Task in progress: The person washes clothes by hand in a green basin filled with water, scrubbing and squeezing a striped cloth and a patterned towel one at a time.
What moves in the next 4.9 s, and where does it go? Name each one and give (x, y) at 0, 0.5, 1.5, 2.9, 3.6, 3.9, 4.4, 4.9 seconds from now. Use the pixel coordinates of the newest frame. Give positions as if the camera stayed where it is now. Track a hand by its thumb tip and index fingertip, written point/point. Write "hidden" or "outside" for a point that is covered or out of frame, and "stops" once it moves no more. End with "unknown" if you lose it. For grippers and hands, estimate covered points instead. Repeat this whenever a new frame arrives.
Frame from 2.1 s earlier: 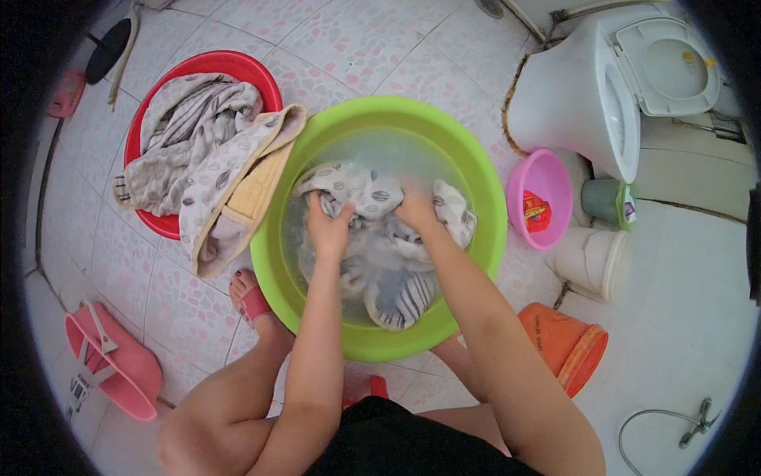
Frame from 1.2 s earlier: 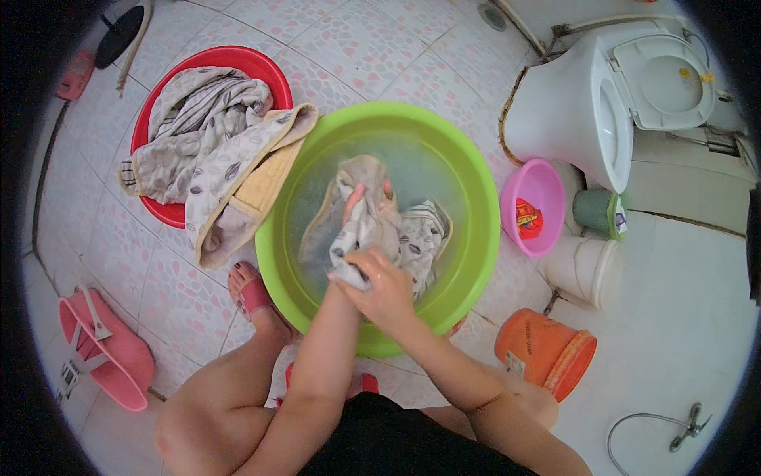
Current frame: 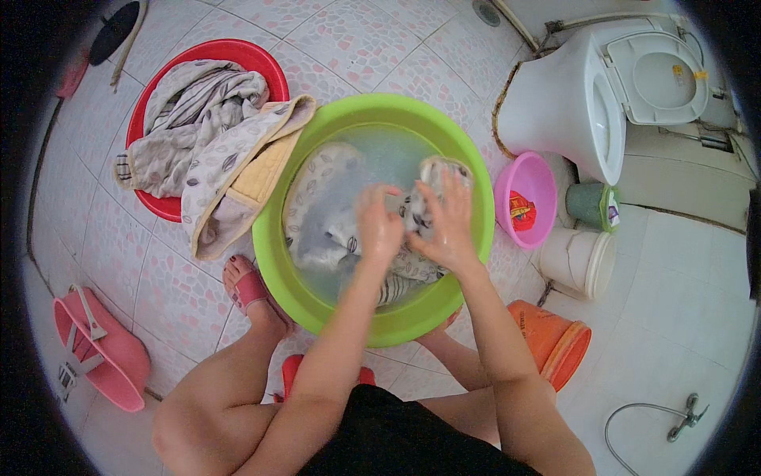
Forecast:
striped and leaf-patterned cloth: (386, 226) (385, 227) (399, 226) (397, 259) (376, 202) (383, 219) (409, 262) (371, 227)
left hand: (398, 220)/(399, 194) (349, 197)/(332, 195) (341, 229)/(341, 213) (351, 212)/(361, 213) (327, 249)/(326, 220) (319, 237)/(325, 217) (318, 222)/(333, 204) (348, 187)/(324, 171)
right hand: (420, 230)/(438, 183) (414, 197)/(435, 163) (444, 225)/(442, 209) (455, 227)/(453, 221) (368, 269)/(387, 252) (426, 246)/(438, 244) (485, 259)/(479, 244) (422, 213)/(438, 203)

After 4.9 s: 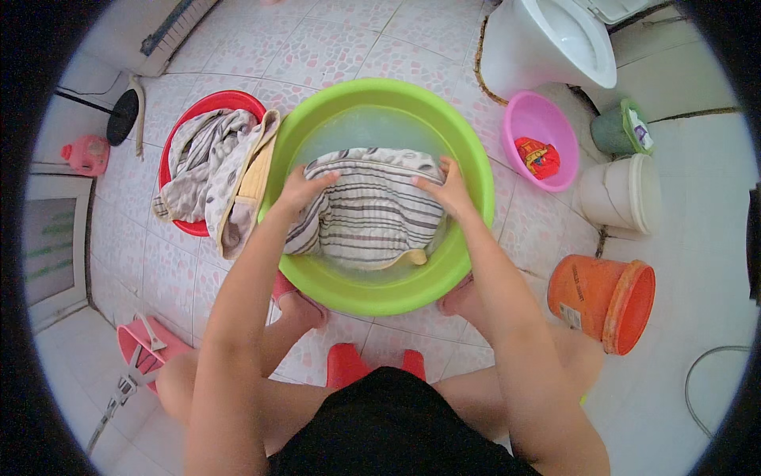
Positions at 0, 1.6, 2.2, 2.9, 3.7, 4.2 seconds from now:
striped and leaf-patterned cloth: (369, 206) (373, 217) (373, 220) (363, 214) (387, 221) (398, 200)
left hand: (330, 175)/(315, 171) (355, 184)/(358, 189) (375, 221)/(368, 189) (360, 211)/(355, 191) (371, 272)/(347, 233) (322, 178)/(322, 176)
right hand: (412, 180)/(433, 168) (382, 164)/(397, 159) (387, 216)/(392, 181) (391, 203)/(401, 167) (426, 244)/(422, 235) (487, 161)/(482, 147)

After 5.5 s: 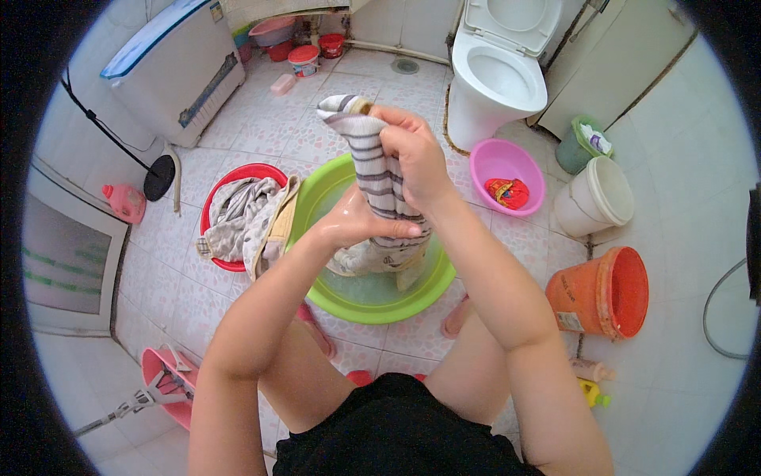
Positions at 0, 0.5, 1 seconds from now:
striped and leaf-patterned cloth: (380, 196) (392, 209) (391, 220)
left hand: (419, 238)/(413, 185) (401, 210)/(420, 196) (421, 216)/(420, 201)
right hand: (377, 140)/(371, 143) (386, 146)/(386, 122) (375, 146)/(392, 148)

